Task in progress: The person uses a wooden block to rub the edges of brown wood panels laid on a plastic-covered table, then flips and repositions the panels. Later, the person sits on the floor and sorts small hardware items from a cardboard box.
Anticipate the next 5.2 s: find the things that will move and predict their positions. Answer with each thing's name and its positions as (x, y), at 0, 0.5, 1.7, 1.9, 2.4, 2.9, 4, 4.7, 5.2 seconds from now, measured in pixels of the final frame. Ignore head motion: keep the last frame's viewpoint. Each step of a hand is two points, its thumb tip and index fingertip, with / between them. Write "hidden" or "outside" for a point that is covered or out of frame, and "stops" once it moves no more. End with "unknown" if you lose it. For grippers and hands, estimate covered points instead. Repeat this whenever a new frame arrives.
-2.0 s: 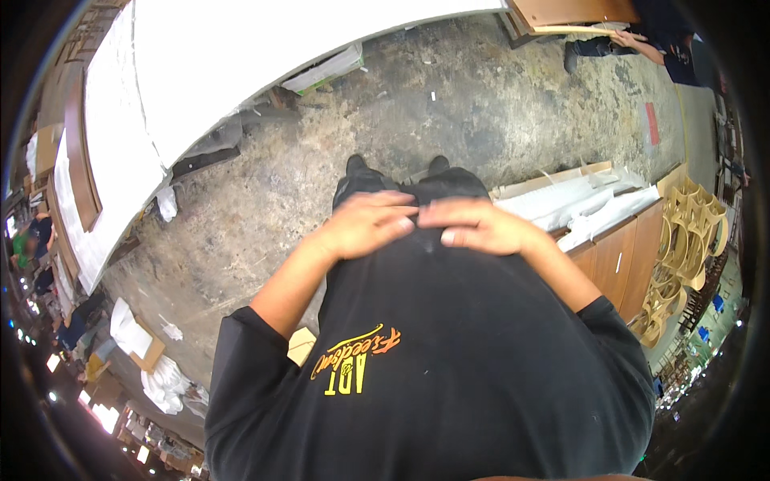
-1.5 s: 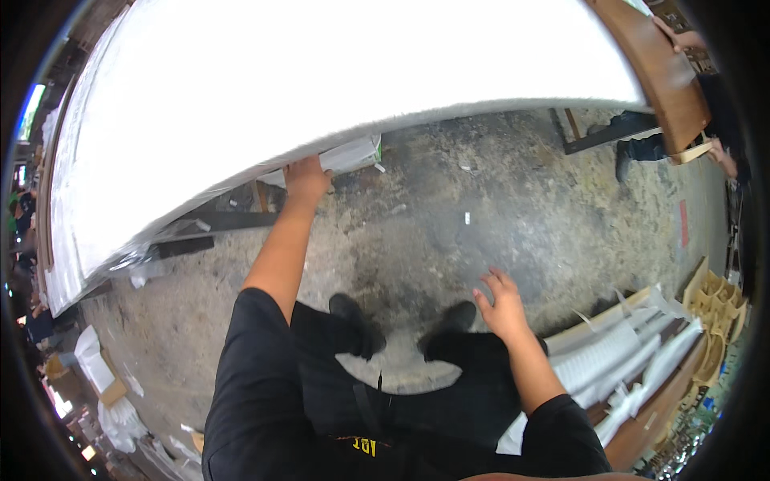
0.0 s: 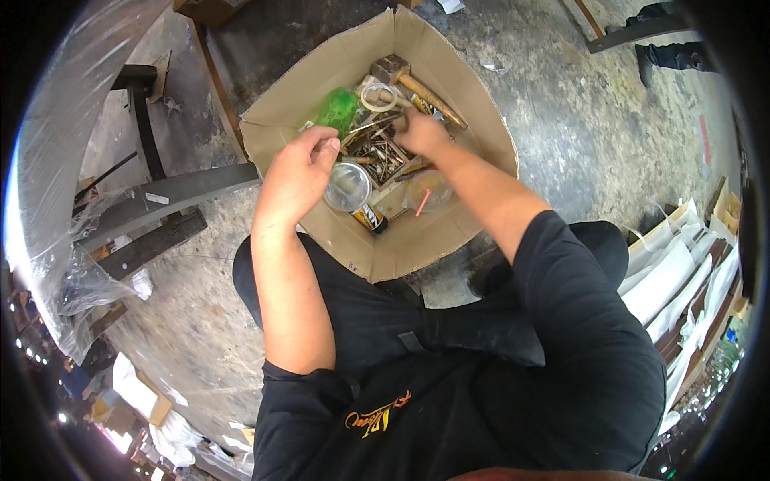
left hand: (336, 142)/(333, 134) (348, 144)/(345, 133) (354, 153)/(353, 143) (358, 147)/(355, 137) (366, 156)/(360, 143) (365, 152)/(364, 144) (328, 106)/(337, 85) (307, 91)/(311, 87) (310, 113)/(321, 105)
right hand: (399, 138)/(409, 114) (420, 148)/(419, 145) (417, 161)/(420, 159) (417, 154)/(421, 152) (416, 149)/(418, 146) (417, 155)/(421, 160) (413, 108)/(388, 111) (426, 137)/(433, 136) (395, 170)/(395, 166)

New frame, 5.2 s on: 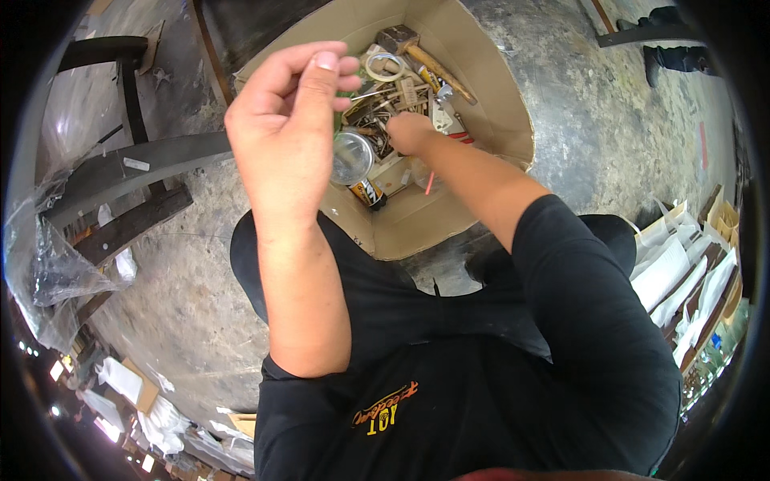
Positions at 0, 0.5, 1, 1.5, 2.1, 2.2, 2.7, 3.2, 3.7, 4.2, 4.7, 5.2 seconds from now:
thin brass bolt: hidden hidden hidden hidden hidden (401, 122) (392, 99) (370, 100) (347, 101) (323, 104) (318, 106) hidden
right hand: (397, 143)/(397, 139) (391, 139)/(397, 137) (390, 131)/(379, 117) (392, 127)/(388, 123) (393, 116)/(396, 116) (402, 116)/(403, 117) (407, 101)/(407, 112) (393, 109)/(392, 112) (375, 135)/(374, 126) (383, 130)/(382, 127) (390, 116)/(390, 112) (411, 125)/(424, 116)

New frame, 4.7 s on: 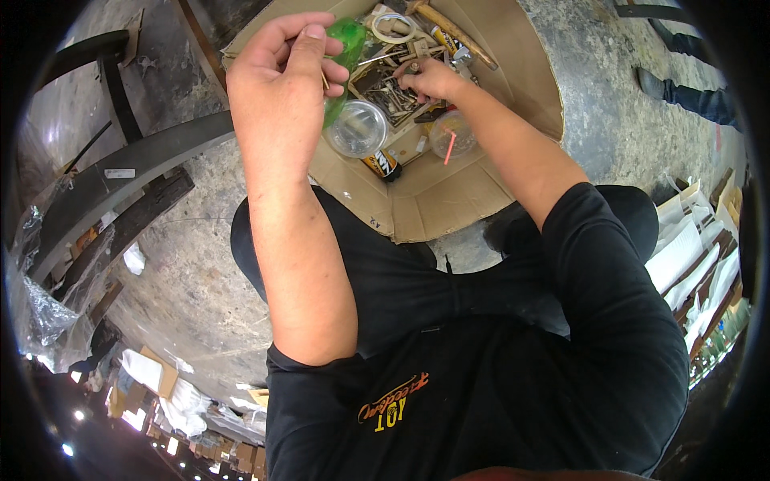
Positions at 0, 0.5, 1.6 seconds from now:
left hand: (315, 30)/(333, 22) (321, 38)/(334, 30) (344, 61)/(356, 57)
right hand: (402, 81)/(401, 77) (425, 90)/(438, 80) (402, 108)/(405, 101)

